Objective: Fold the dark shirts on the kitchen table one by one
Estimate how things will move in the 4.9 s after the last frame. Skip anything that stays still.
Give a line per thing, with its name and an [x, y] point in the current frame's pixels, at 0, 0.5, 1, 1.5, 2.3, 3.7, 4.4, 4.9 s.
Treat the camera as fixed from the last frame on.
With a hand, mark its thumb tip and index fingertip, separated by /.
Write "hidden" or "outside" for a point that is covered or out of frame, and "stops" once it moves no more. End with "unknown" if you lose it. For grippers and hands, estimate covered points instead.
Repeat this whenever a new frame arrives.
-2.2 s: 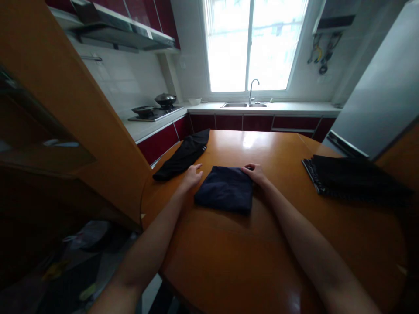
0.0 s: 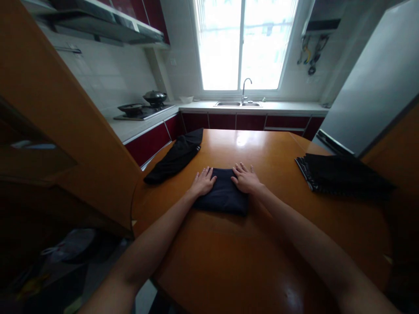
folded navy shirt: [224, 191] [221, 191] [225, 189] [219, 191] [221, 190] [242, 172] [264, 186] [347, 178]
right hand: [231, 177]/[231, 168] [222, 186]/[222, 176] [204, 222]/[206, 206] [219, 188]/[219, 178] [241, 174]/[245, 176] [274, 170]/[274, 157] [314, 186]/[313, 173] outside

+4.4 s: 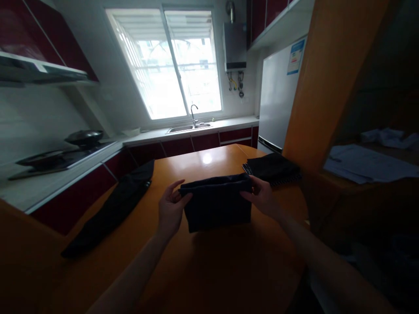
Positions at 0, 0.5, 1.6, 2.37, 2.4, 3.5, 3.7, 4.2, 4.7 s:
folded navy shirt: [217, 203] [274, 172] [273, 167] stops
black polo shirt with striped sleeves: [118, 206] [118, 206] [118, 206] [118, 206] [118, 206] [118, 206] [118, 206] [120, 200] [132, 201]
left hand: [193, 193]/[183, 181] [251, 161]/[244, 158] [259, 156]/[257, 151] [230, 181]/[231, 175] [226, 184]/[228, 178] [199, 214]/[200, 204] [194, 212]/[197, 205] [133, 213]/[131, 207] [148, 209]/[152, 203]
right hand: [241, 193]/[240, 182] [294, 156]/[294, 148] [270, 148]/[270, 144] [296, 146]/[290, 145] [297, 150]/[290, 148] [201, 215]/[198, 206] [204, 215]/[201, 209] stops

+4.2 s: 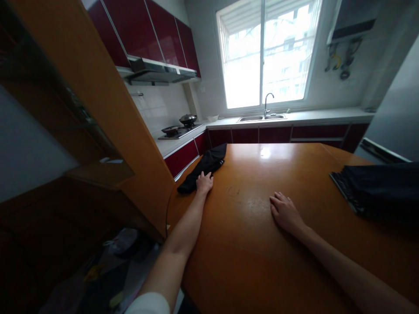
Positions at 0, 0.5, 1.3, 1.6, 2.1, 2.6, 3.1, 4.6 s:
black polo shirt with striped sleeves: [206, 165] [212, 168] [254, 182] [255, 190] [233, 204] [244, 207] [270, 230] [264, 231]
left hand: [212, 178]/[210, 173] [222, 179]/[224, 175] [284, 219]/[279, 200] [261, 185]/[258, 180] [198, 209]/[197, 208] [235, 177]/[234, 173] [272, 184]/[271, 183] [240, 165]/[240, 165]
right hand: [273, 205]/[269, 200] [273, 204]/[269, 199] [285, 188]/[279, 185] [290, 187]/[283, 185] [275, 193]/[273, 191] [293, 208]/[285, 202] [330, 240]/[334, 248] [262, 175]/[263, 176]

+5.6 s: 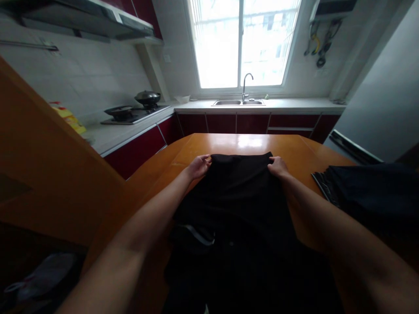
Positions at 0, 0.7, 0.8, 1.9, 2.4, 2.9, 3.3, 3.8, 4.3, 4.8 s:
black polo shirt with striped sleeves: [241, 231] [241, 229] [241, 230] [242, 216] [244, 212] [242, 216] [243, 217] [244, 224] [241, 230] [240, 237]
left hand: [211, 157]/[217, 155] [233, 171]/[235, 162] [232, 172]/[234, 162] [208, 143]/[206, 141] [208, 173]/[210, 170] [203, 225]/[211, 222] [148, 180]/[149, 176] [137, 231]/[149, 213] [185, 300]/[202, 297] [170, 212]/[174, 210]
right hand: [270, 166]/[268, 159] [270, 164]/[269, 159] [270, 164]/[269, 159] [274, 151]/[276, 145] [262, 165]/[262, 160] [250, 217]/[247, 206] [256, 221]/[252, 209] [263, 286]/[250, 269] [288, 312]/outside [312, 227]/[307, 214]

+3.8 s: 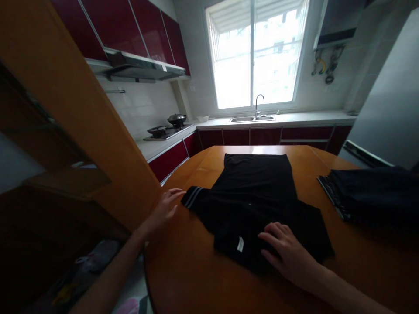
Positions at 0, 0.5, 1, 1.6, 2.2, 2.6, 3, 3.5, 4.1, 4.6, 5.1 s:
black polo shirt with striped sleeves: [254, 206] [251, 208] [252, 221] [255, 221] [255, 221] [256, 222] [257, 219] [258, 230] [259, 229] [256, 223] [258, 225]
left hand: [181, 207]/[188, 196] [214, 248]/[224, 248] [201, 197]/[202, 197] [197, 200]/[194, 201] [193, 204]/[191, 200] [204, 257]/[212, 242] [223, 283]/[237, 272] [212, 259]/[218, 251] [177, 221]/[179, 213] [215, 248]/[221, 231] [212, 294]/[225, 280]
right hand: [268, 248]/[258, 236] [286, 264]/[276, 268] [312, 216]/[309, 207] [334, 216]/[333, 213] [333, 219]/[335, 214] [326, 260]/[317, 242] [308, 297]/[296, 291] [339, 288]/[328, 277] [350, 256]/[358, 243] [373, 252]/[366, 234] [347, 310]/[336, 290]

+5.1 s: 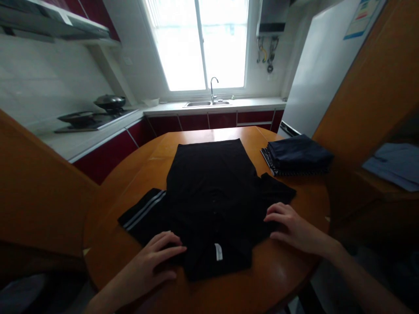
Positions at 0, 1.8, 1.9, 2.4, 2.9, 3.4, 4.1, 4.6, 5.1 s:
black polo shirt with striped sleeves: [213, 197] [216, 207] [216, 207] [216, 209] [216, 207] [214, 196] stops
left hand: [173, 267]/[185, 249] [185, 144]/[182, 141] [194, 145]/[193, 141] [192, 147]/[188, 144] [194, 148]/[191, 146] [202, 175]/[202, 167] [208, 195]/[208, 184] [209, 195]/[209, 184] [189, 186]/[182, 179]
right hand: [271, 231]/[265, 222] [238, 140]/[242, 138] [229, 143]/[232, 140] [231, 143]/[236, 139] [233, 145]/[236, 142] [223, 169]/[225, 161] [257, 178]/[256, 176] [247, 179]/[247, 172] [238, 185]/[243, 175]

